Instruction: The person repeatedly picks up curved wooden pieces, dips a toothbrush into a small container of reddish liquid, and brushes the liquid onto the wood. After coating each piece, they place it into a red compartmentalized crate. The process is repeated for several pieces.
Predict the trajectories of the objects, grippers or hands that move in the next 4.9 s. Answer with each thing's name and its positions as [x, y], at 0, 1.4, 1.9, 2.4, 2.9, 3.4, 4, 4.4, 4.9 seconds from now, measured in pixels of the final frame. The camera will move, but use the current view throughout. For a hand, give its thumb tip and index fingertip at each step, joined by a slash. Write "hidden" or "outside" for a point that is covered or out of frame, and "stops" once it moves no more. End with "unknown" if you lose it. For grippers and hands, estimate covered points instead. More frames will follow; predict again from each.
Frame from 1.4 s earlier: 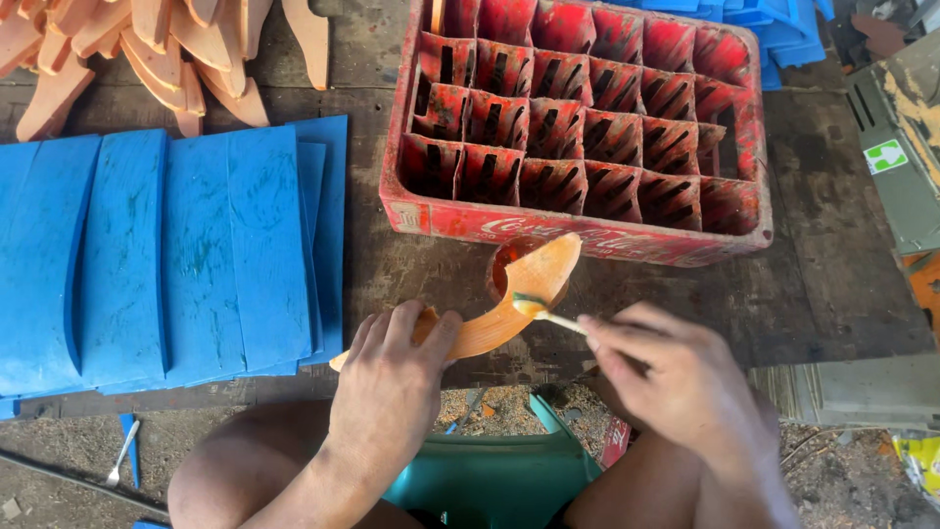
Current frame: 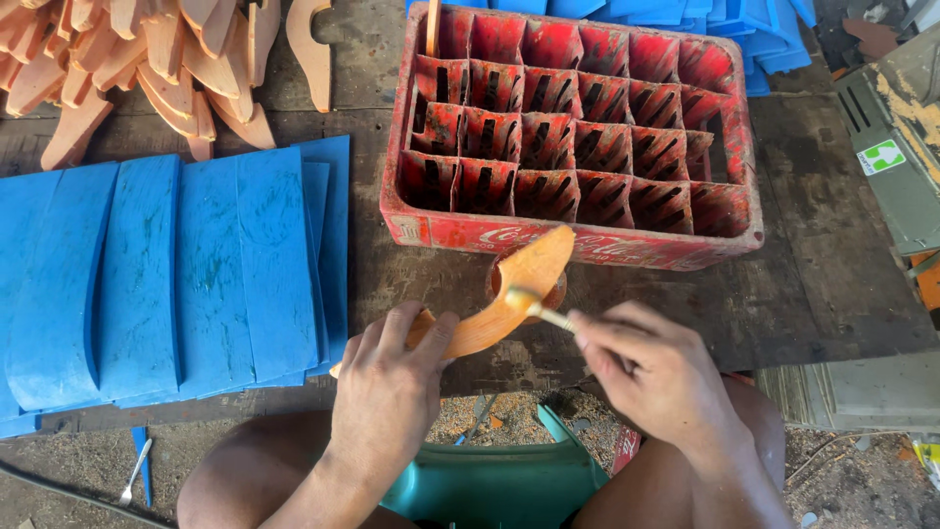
green and white toothbrush: [570, 323] [698, 287] [716, 295] [759, 297] [752, 291] [785, 298] [785, 312] [788, 313] [773, 308]
curved wooden piece: [493, 322] [580, 356] [576, 374] [587, 378] [384, 60] outside [451, 25] outside outside
left hand: [435, 365]/[446, 316] [504, 414]/[519, 353] [495, 406]/[493, 315] [499, 410]/[525, 368] [425, 141]/[407, 68] outside outside outside outside
right hand: [589, 345]/[577, 316] [661, 365]/[612, 261] [656, 373]/[613, 301] [747, 383]/[684, 302] [755, 297]/[667, 240] [780, 303]/[701, 258] [775, 318]/[703, 272] [771, 318]/[702, 273] [741, 316]/[688, 272]

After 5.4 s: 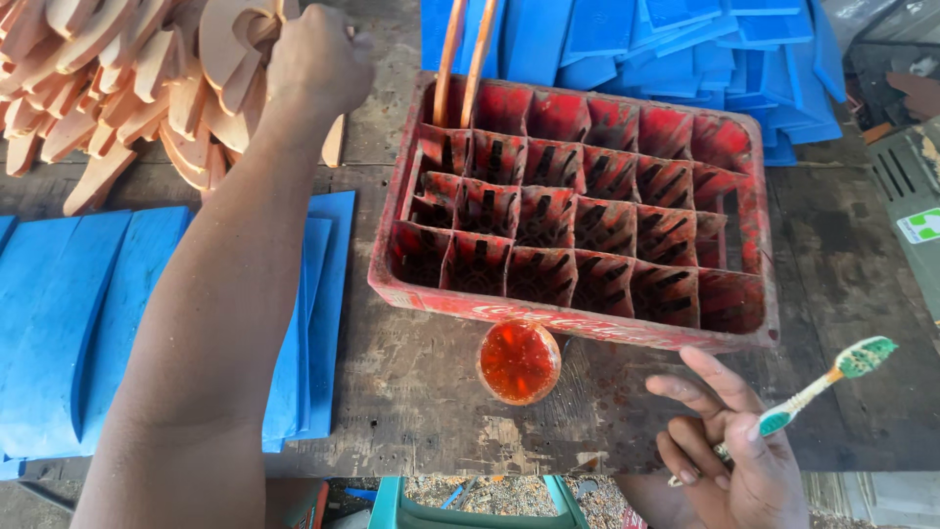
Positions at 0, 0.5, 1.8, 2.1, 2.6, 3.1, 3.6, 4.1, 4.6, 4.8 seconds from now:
green and white toothbrush: [781, 414] [769, 404] [732, 383] [632, 389] [542, 395] [601, 388] [537, 426] [697, 390] [530, 349] [490, 374]
curved wooden piece: [333, 135] [318, 82] [546, 450] [423, 402] [422, 466] [423, 467] [436, 449] [287, 396] [463, 359] [447, 353]
left hand: [370, 55]/[340, 54] [335, 151]/[295, 99] [450, 496]/[457, 416] [361, 506]/[358, 452] outside/[381, 503] outside/[385, 493] [408, 524]/[397, 485] [285, 484]/[289, 472] [465, 434]/[464, 432] [451, 434]/[453, 432]
right hand: [753, 417]/[693, 356] [731, 411]/[673, 366] [660, 393]/[649, 382] [630, 426]/[671, 399] [573, 418]/[567, 393] [612, 430]/[619, 397] [552, 452]/[553, 434] [712, 421]/[674, 395] [540, 388]/[535, 353] [523, 400]/[508, 362]

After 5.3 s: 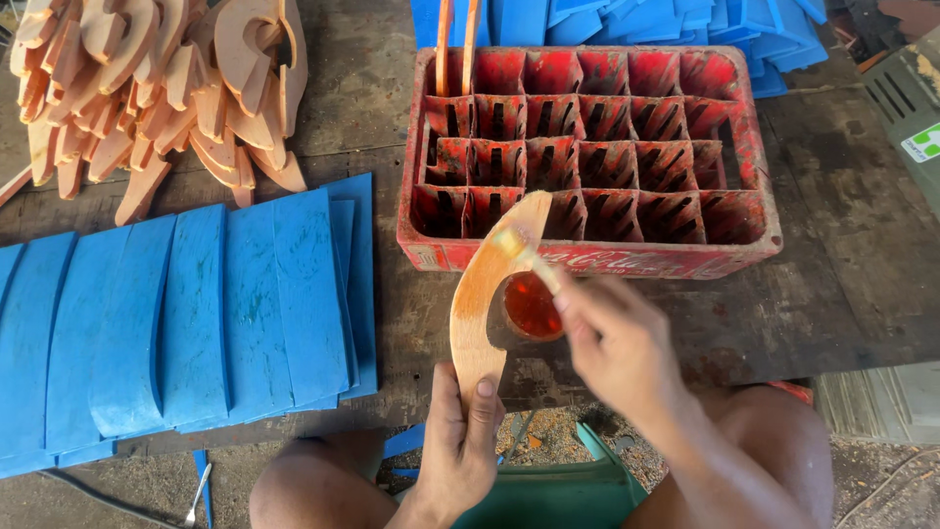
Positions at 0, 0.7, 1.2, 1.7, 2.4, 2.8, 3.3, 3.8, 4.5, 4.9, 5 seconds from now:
green and white toothbrush: [546, 275] [620, 253] [605, 261] [526, 328] [551, 331] [559, 349] [529, 348] [527, 328] [601, 236] [620, 237] [616, 272]
curved wooden piece: [473, 298] [480, 312] [477, 309] [481, 316] [503, 324] [482, 315] [454, 302] [460, 303] [470, 303] [444, 312] [422, 310]
left hand: [488, 382]/[488, 383] [489, 395]/[491, 393] [481, 388]/[489, 384] [491, 386]/[491, 374] [492, 422]/[499, 377] [485, 418]/[485, 369] [483, 414]/[471, 360] [492, 414]/[473, 364] [497, 420]/[478, 383] [460, 424]/[454, 388] [414, 427]/[422, 386]
right hand: [568, 307]/[559, 272] [633, 278]/[631, 245] [624, 295]/[616, 265] [559, 349]/[541, 324] [586, 351]/[560, 333] [580, 371]/[556, 349] [563, 367]/[541, 341] [544, 356]/[538, 335] [601, 272]/[612, 263] [614, 273]/[625, 257] [635, 297]/[639, 282]

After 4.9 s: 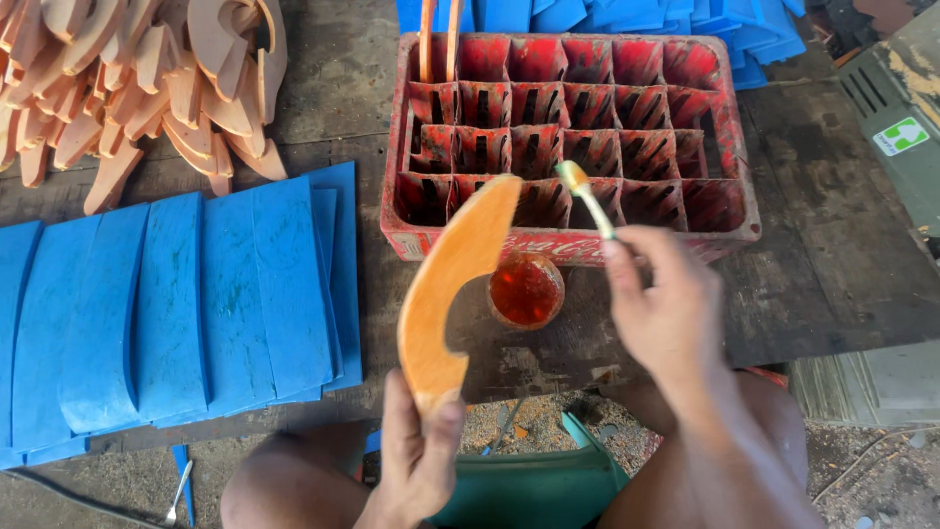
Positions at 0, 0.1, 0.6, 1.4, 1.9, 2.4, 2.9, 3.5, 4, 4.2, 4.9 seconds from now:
green and white toothbrush: [604, 225] [600, 260] [549, 309] [553, 347] [611, 348] [578, 275] [595, 269] [674, 232] [587, 266] [607, 264] [556, 309]
curved wooden piece: [429, 301] [406, 300] [435, 330] [394, 315] [406, 301] [488, 298] [516, 299] [531, 309] [519, 303] [518, 301] [508, 277]
left hand: [445, 413]/[439, 378] [399, 417]/[407, 376] [388, 426]/[365, 379] [370, 421]/[340, 381] [379, 388]/[331, 346] [458, 350]/[411, 302] [466, 356]/[427, 308] [460, 372]/[432, 319] [460, 363]/[428, 317] [457, 365]/[425, 319] [476, 351]/[422, 307]
right hand: [598, 261]/[608, 245] [618, 285]/[623, 270] [566, 321]/[575, 311] [570, 365]/[574, 350] [652, 341]/[633, 340] [586, 288]/[594, 269] [611, 284]/[616, 266] [672, 248]/[689, 235] [596, 289]/[603, 276] [607, 280]/[616, 263] [565, 322]/[570, 308]

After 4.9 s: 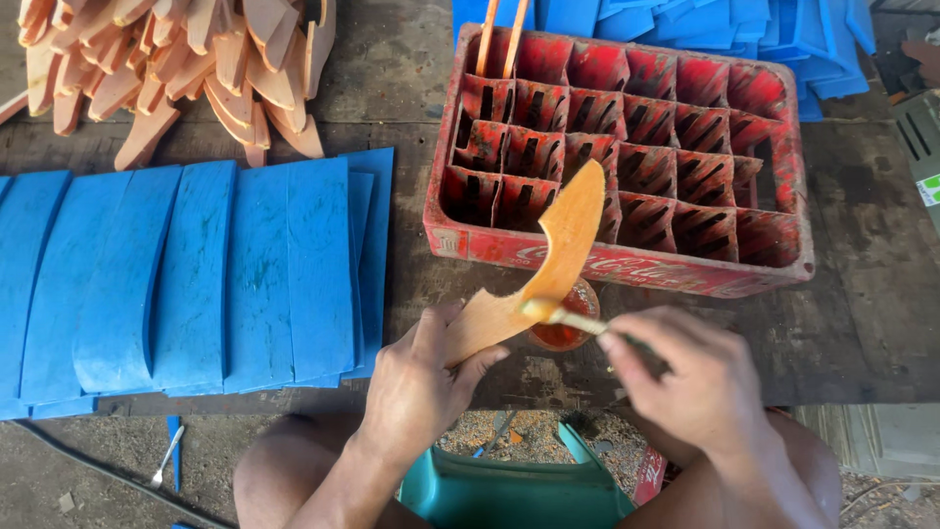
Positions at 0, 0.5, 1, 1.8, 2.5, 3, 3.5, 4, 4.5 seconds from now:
green and white toothbrush: [593, 326] [562, 339] [553, 351] [556, 334] [568, 334] [570, 340] [716, 385] [533, 397] [745, 303]
curved wooden piece: [546, 287] [565, 288] [572, 290] [572, 277] [540, 263] [558, 278] [567, 331] [545, 355] [646, 340]
left hand: [505, 358]/[454, 307] [488, 354]/[459, 319] [490, 354]/[460, 319] [486, 348]/[449, 310] [482, 339]/[437, 305] [480, 347]/[441, 312] [467, 371]/[448, 322] [480, 367]/[454, 284] [609, 448]/[581, 345]
right hand: [602, 341]/[609, 327] [571, 349]/[581, 333] [572, 360]/[580, 343] [565, 351]/[578, 334] [576, 350]/[586, 334] [592, 351]/[594, 332] [628, 357]/[682, 323] [568, 400]/[587, 367] [673, 376]/[674, 317]

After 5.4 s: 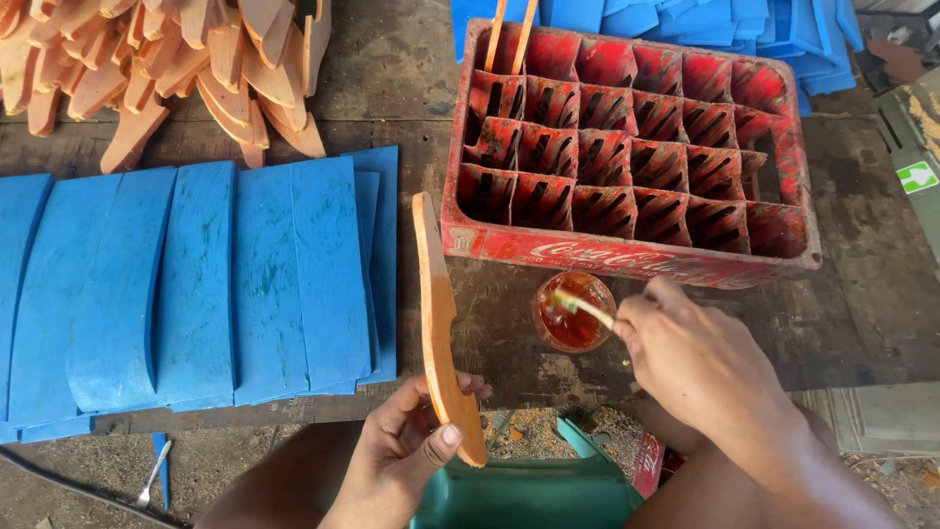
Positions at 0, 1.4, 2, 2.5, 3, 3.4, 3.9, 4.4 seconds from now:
green and white toothbrush: [602, 316] [581, 419] [607, 295] [651, 270] [670, 298] [634, 336] [608, 372] [710, 238]
curved wooden piece: [438, 345] [416, 352] [498, 382] [498, 395] [499, 404] [495, 403] [493, 396] [509, 381]
left hand: [459, 428]/[467, 384] [431, 407]/[449, 368] [486, 456]/[524, 432] [475, 475]/[511, 452] [473, 486]/[513, 466] [465, 476]/[510, 459] [462, 469]/[505, 452] [508, 458]/[531, 428]
right hand: [622, 336]/[625, 327] [612, 418]/[604, 422] [608, 319]/[613, 300] [655, 299]/[662, 281] [670, 310]/[682, 290] [651, 348]/[659, 331] [634, 359]/[643, 342] [705, 260]/[724, 241]

